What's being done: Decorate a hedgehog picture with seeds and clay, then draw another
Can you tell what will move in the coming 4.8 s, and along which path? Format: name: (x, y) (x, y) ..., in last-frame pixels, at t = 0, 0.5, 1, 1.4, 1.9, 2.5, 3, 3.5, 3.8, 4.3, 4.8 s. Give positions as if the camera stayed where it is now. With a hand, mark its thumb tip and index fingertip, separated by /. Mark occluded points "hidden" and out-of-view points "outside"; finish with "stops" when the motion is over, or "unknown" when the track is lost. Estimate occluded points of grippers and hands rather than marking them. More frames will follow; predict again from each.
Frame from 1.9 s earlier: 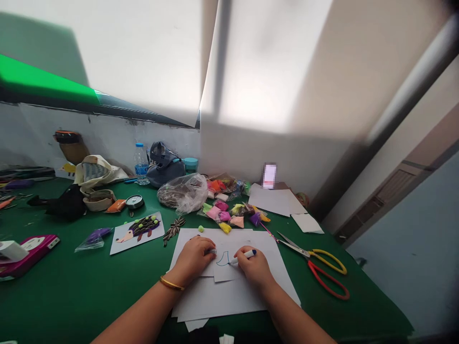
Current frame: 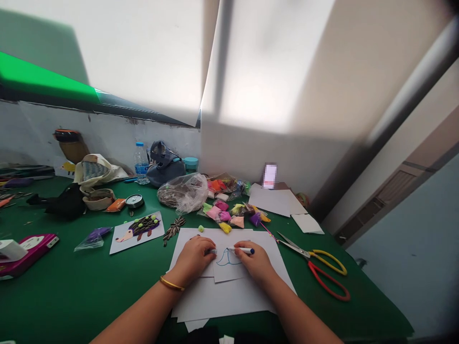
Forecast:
white marker with blue end: (242, 250) (251, 248) (261, 254) (264, 260) (268, 255) (260, 248) (266, 253) (268, 252) (266, 247) (261, 244) (241, 256)
right hand: (237, 248)/(234, 247) (248, 244)/(245, 245) (257, 250)/(254, 254) (260, 255)/(257, 261) (264, 249)/(261, 256) (255, 243)/(252, 246) (263, 248)/(261, 254) (265, 246)/(264, 253) (261, 241)/(259, 244) (255, 239)/(252, 241) (236, 253)/(233, 255)

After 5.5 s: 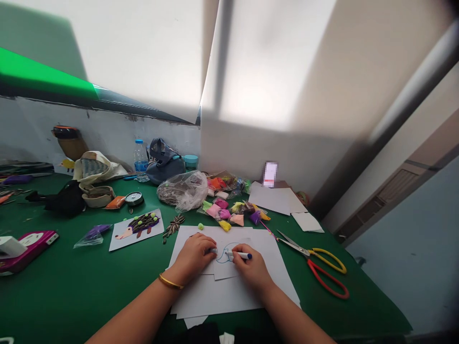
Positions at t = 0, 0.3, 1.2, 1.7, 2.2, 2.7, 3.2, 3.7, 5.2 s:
white marker with blue end: (239, 255) (237, 259) (236, 261) (236, 261) (237, 259) (239, 259) (254, 258) stops
right hand: (235, 253)/(232, 254) (233, 257)/(229, 259) (232, 258)/(229, 262) (232, 258)/(229, 261) (234, 256)/(231, 260) (235, 254)/(233, 259) (249, 253)/(247, 259) stops

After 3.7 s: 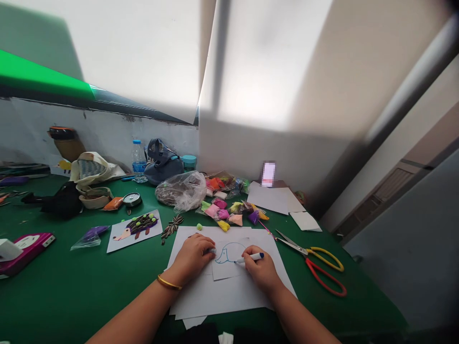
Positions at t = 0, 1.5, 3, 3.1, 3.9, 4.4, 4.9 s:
right hand: (245, 254)/(243, 259) (247, 256)/(244, 261) (254, 251)/(252, 257) stops

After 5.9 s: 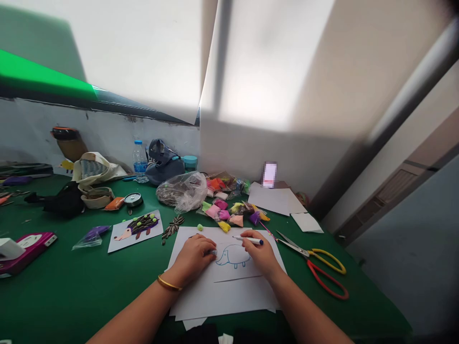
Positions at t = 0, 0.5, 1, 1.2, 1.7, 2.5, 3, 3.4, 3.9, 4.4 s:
white marker with blue end: (249, 240) (241, 247) (243, 246) (243, 246) (246, 248) (245, 251) (244, 255) (244, 257) (247, 257) (248, 256)
right hand: (245, 239)/(241, 238) (238, 244)/(235, 247) (239, 243)/(236, 247) (239, 243)/(236, 246) (242, 245)/(239, 248) (243, 250)/(238, 252) (243, 255)/(239, 257) stops

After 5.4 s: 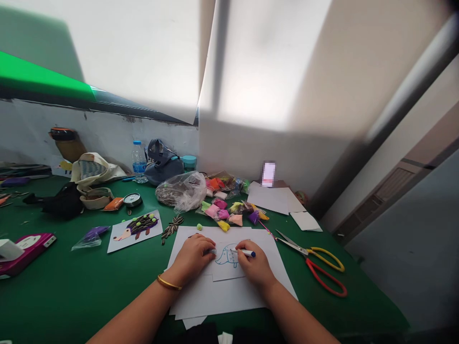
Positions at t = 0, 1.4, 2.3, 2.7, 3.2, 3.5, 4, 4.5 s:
right hand: (241, 251)/(237, 251) (244, 247)/(239, 248) (244, 250)/(240, 252) (246, 250)/(243, 253) (247, 252)/(243, 255) (246, 253)/(243, 257) stops

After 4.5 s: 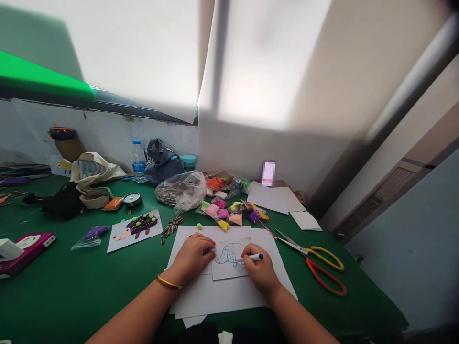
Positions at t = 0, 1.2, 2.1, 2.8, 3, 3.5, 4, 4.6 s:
white marker with blue end: (250, 258) (252, 256) (249, 253) (249, 252) stops
right hand: (247, 256)/(244, 259) (249, 254)/(246, 257) (247, 251)/(243, 253) (247, 250)/(243, 251) stops

